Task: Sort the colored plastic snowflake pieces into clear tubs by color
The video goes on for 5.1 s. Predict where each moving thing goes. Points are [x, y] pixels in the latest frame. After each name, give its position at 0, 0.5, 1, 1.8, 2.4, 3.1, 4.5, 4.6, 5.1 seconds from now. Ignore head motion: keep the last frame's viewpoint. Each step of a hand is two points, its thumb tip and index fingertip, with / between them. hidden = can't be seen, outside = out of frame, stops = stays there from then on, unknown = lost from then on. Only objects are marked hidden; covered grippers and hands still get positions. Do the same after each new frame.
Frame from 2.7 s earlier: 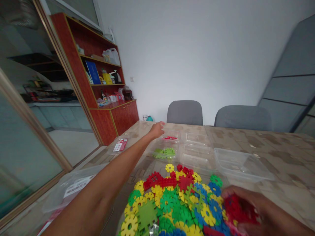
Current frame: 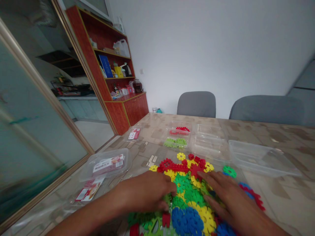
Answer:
light green square plate piece: hidden hidden [167, 197] [175, 135] [177, 145] stops
light green frame piece: [205, 188] [205, 188] [205, 188] [210, 181] [199, 155] [184, 140] stops
left hand: [165, 213]/[174, 201] [158, 223]/[177, 213] [154, 209]/[166, 208] [171, 134]/[172, 131] [163, 153]/[166, 152] [178, 195]/[184, 193] [172, 188]/[175, 187] [173, 183]/[174, 186] [171, 183]/[178, 186]
right hand: [208, 195]/[198, 176] [210, 199]/[200, 178] [218, 206]/[200, 181] [213, 189]/[205, 172] [198, 157]/[193, 153] [212, 181]/[202, 179] [209, 215]/[196, 203] [208, 212]/[198, 203] [200, 201]/[188, 190]

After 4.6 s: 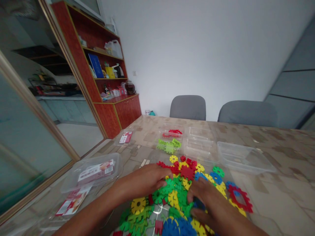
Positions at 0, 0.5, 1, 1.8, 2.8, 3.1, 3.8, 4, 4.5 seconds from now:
bunch of green snowflake pieces: [165, 191] [164, 189] [164, 191] [173, 180] [194, 151] stops
bunch of green snowflake pieces: hidden [184, 201] [184, 200] [196, 191] [205, 156] stops
left hand: [165, 187]/[166, 189] [163, 186]/[170, 189] [162, 201]/[170, 191] [173, 186]/[174, 182] [167, 184]/[172, 180] [153, 213]/[162, 189] [164, 213]/[175, 193] [166, 208]/[174, 194] [160, 201]/[173, 197]
right hand: [199, 213]/[190, 205] [192, 203]/[180, 192] [194, 221]/[180, 186] [193, 186]/[195, 189] [216, 210]/[209, 205] [215, 224]/[197, 204] [220, 190]/[214, 191] [223, 191]/[215, 185] [228, 203]/[218, 200]

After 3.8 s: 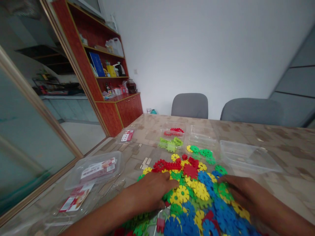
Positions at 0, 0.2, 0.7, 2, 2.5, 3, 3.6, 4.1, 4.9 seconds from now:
bunch of green snowflake pieces: hidden hidden hidden [163, 190] [164, 191] [169, 191] [173, 183] [179, 177] [197, 149]
bunch of green snowflake pieces: hidden hidden hidden hidden hidden [223, 212] [224, 205] [246, 227] [243, 228]
left hand: [166, 211]/[177, 191] [168, 206]/[175, 192] [162, 199]/[174, 195] [159, 201]/[165, 183] [160, 201]/[165, 187] [167, 199]/[174, 193] [174, 191]/[179, 184] [180, 179]/[187, 175] [189, 152]/[195, 145]
right hand: [222, 189]/[216, 189] [225, 190]/[218, 184] [230, 203]/[220, 199] [238, 215]/[232, 208] [241, 222]/[231, 213] [236, 230]/[214, 204] [228, 224]/[216, 204] [253, 229]/[236, 215] outside/[238, 219]

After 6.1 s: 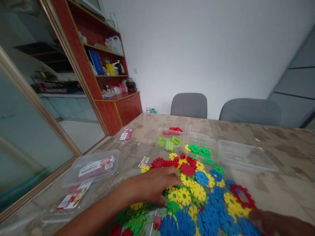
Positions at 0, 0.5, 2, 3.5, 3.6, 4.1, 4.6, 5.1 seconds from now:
bunch of blue snowflake pieces: hidden hidden hidden hidden hidden [216, 196] [210, 193] [217, 194]
left hand: [166, 205]/[183, 189] [171, 197]/[175, 195] [171, 210]/[185, 191] [173, 194]/[177, 188] [172, 191]/[177, 185] [170, 197]/[172, 194] [184, 201]/[185, 195] [196, 219]/[198, 199]

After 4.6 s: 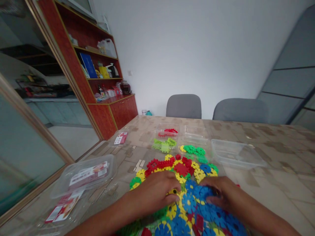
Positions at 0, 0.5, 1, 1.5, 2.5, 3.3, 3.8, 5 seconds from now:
bunch of blue snowflake pieces: hidden [193, 192] [196, 191] [197, 194] [214, 208] [188, 128] [191, 135] [191, 135]
bunch of blue snowflake pieces: [204, 193] [211, 193] [215, 188] [229, 194] [240, 209] [201, 130] [199, 136] [199, 136]
left hand: [180, 203]/[180, 196] [192, 220]/[193, 199] [199, 202]/[200, 194] [201, 202]/[199, 195] [215, 217]/[209, 200] [193, 123]/[191, 122] [190, 161]/[196, 161] outside/[189, 227]
right hand: [208, 199]/[200, 190] [205, 191]/[203, 193] [207, 189]/[204, 188] [224, 196]/[217, 192] [233, 216]/[229, 208] [201, 126]/[201, 127] [224, 175]/[223, 177] [225, 218]/[216, 199]

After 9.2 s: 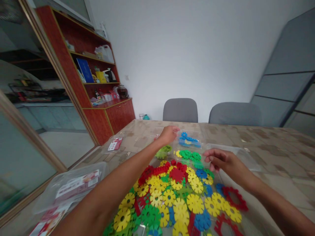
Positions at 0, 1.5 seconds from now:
left hand: [183, 129]/[182, 127] [161, 158]/[167, 158]
right hand: [205, 157]/[205, 158] [183, 132]/[184, 132]

